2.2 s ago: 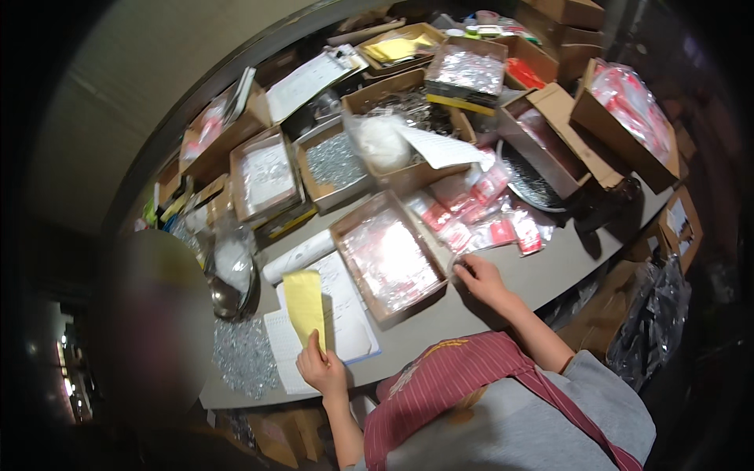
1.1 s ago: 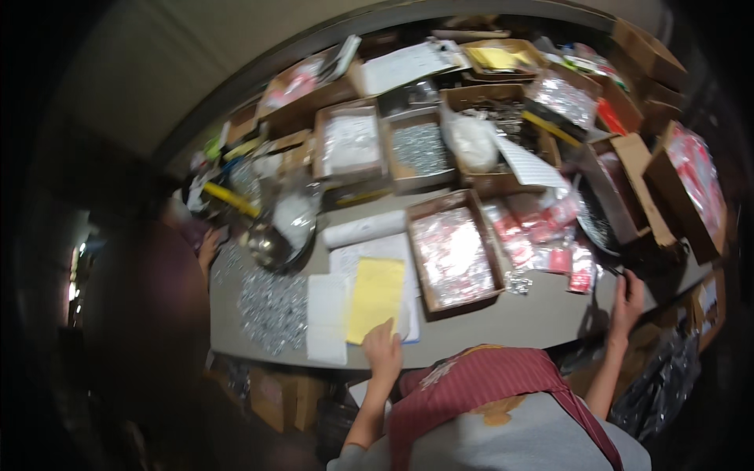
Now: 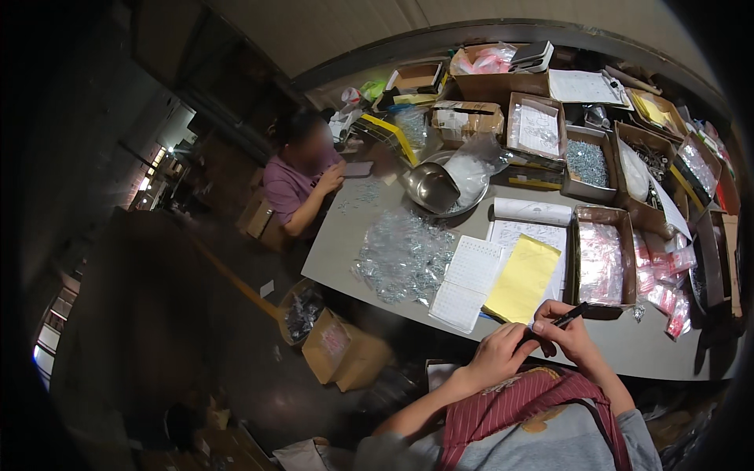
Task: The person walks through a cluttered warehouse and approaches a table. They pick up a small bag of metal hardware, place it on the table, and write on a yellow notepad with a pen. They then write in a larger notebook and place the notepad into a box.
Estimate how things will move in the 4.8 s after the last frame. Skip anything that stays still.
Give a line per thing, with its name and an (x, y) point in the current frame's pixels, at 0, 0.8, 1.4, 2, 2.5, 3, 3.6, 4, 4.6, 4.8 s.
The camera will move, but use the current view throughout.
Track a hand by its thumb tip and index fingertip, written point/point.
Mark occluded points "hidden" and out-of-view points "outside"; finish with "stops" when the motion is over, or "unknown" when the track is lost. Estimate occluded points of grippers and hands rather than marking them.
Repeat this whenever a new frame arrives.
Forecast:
yellow paper sheet: (523, 279) (523, 279) (522, 282) (526, 303) (589, 348) (607, 354) (634, 344) stops
black marker pen: (558, 321) (669, 294) (601, 304) (606, 308) (642, 354) (646, 373) (623, 365) (629, 368) (631, 350) (635, 347)
left hand: (536, 343)/(531, 330) (470, 337)/(467, 370) (507, 319)/(509, 342) (485, 321)/(492, 314) (542, 332)/(547, 329) (575, 353)/(564, 353) (595, 348)/(585, 344) (589, 357)/(596, 337) (594, 364)/(603, 340) (596, 364)/(604, 338)
right hand: (536, 324)/(541, 328) (653, 288)/(649, 291) (584, 293)/(578, 290) (594, 295)/(601, 278) (631, 344)/(642, 335) (641, 367)/(647, 364) (613, 362)/(623, 347) (623, 359)/(628, 348) (624, 343)/(621, 342) (628, 340)/(629, 337)

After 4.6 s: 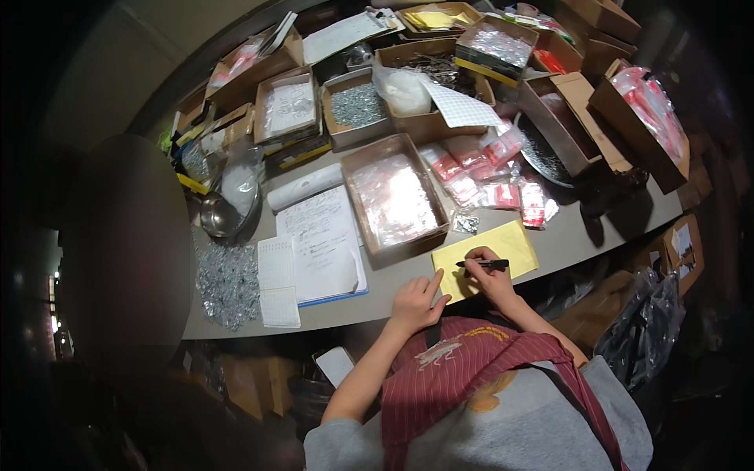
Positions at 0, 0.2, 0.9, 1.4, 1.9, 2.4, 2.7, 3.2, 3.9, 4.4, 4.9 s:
black marker pen: (484, 264) (490, 259) (505, 252) (506, 251) (505, 252) (505, 251) (505, 252) (504, 252) (504, 253) (481, 263) (470, 265)
right hand: (469, 261)/(468, 261) (475, 255)/(476, 251) (495, 250)/(492, 251) (499, 247)/(495, 248) (498, 248)/(494, 250) (497, 248)/(493, 250) (498, 248)/(493, 250) (498, 248)/(493, 249) (496, 250)/(492, 251) (468, 263)/(468, 260) (456, 267)/(459, 264)

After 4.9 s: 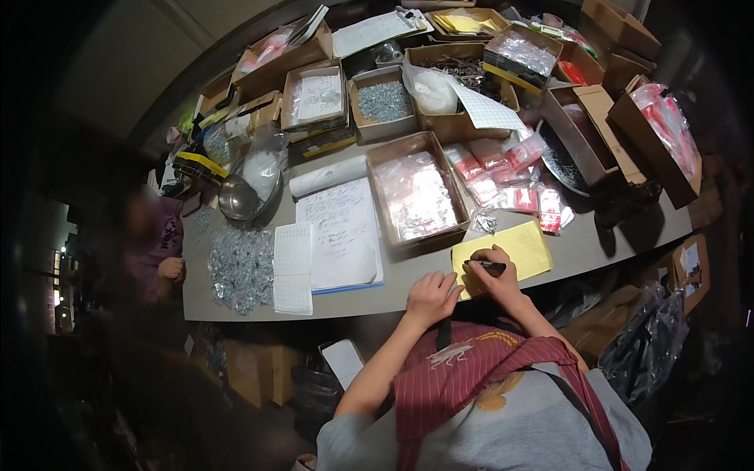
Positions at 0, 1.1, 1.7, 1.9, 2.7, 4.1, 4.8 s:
black marker pen: (485, 265) (499, 259) (510, 252) (511, 255) (517, 245) (524, 249) (525, 246)
right hand: (471, 265)/(474, 263) (486, 260)/(489, 252) (497, 252)/(498, 250) (498, 254)/(499, 256) (503, 245)/(505, 239) (509, 250)/(511, 247) (512, 243)/(513, 239)

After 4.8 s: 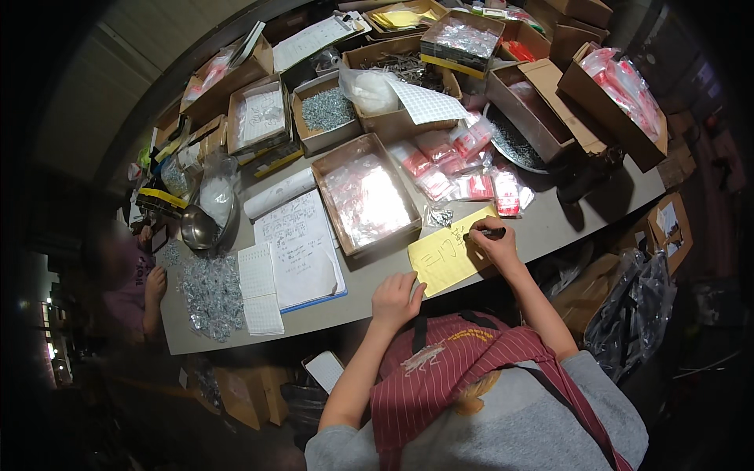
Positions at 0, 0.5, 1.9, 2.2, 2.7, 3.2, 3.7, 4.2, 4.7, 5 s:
black marker pen: (487, 233) (487, 236) (503, 225) (505, 227) (510, 231) (462, 276) (464, 275) (473, 271) (478, 268) (484, 263)
right hand: (472, 232)/(473, 229) (476, 237)/(477, 234) (488, 222)/(489, 220) (488, 227)/(489, 225) (494, 230)/(495, 226) (450, 276)/(455, 271) (452, 276)/(457, 269) (460, 270)/(464, 267) (467, 266)/(470, 262) (470, 262)/(474, 257)

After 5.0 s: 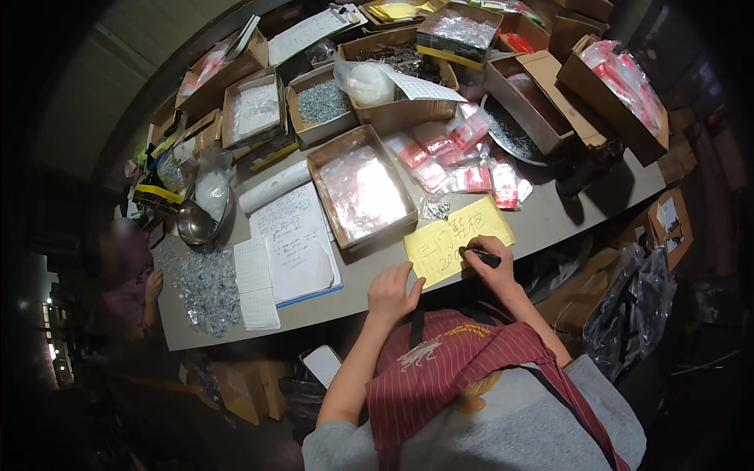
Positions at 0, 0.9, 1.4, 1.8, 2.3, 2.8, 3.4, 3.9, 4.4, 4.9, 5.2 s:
yellow paper sheet: (458, 241) (458, 241) (458, 241) (458, 241) (458, 241) (458, 241) (458, 241) (463, 238) (455, 256) (375, 248) (338, 221)
black marker pen: (482, 256) (488, 253) (454, 255) (440, 252) (428, 262) hidden hidden hidden hidden hidden hidden
small clear bag of metal hardware: (436, 208) (436, 208) (436, 208) (436, 208) (436, 208) (436, 208) (436, 208) (436, 208) (436, 208) (433, 207) (446, 194)
left hand: (421, 278)/(410, 265) (418, 278)/(410, 264) (414, 275)/(419, 253) (412, 278)/(419, 252) (415, 286)/(417, 256) (422, 306)/(431, 298) (448, 324)/(452, 318) (434, 261)/(418, 246) (407, 255)/(400, 256) (322, 231)/(330, 213) (281, 194)/(287, 184)
right hand: (468, 254)/(472, 249) (475, 254)/(477, 245) (438, 251)/(435, 257) (420, 254)/(421, 258) (414, 267)/(414, 268) (427, 314)/(407, 301) (449, 329)/(429, 314) (505, 251)/(505, 237) (476, 211)/(476, 195) (439, 213)/(441, 208) (447, 202)/(447, 193)

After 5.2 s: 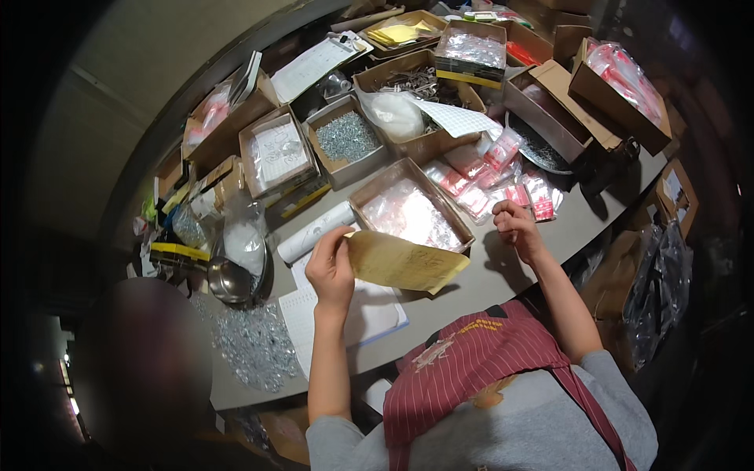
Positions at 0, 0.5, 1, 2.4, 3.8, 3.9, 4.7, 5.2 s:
yellow paper sheet: (404, 263) (340, 303) (343, 304) (350, 331) (352, 335) (352, 337) (377, 308) (409, 220)
left hand: (341, 243)/(347, 232) (283, 293)/(287, 287) (292, 304)/(294, 299) (303, 353)/(303, 350) (310, 363)/(311, 357) (310, 366)/(311, 362) (337, 280)/(340, 270) (426, 256)/(416, 232)
right hand: (498, 226)/(495, 217) (450, 219)/(455, 218) (425, 275)/(431, 264) (366, 242)/(376, 242) (364, 236)/(371, 236) (369, 224)/(373, 223) (419, 295)/(412, 279) (430, 224)/(440, 214)

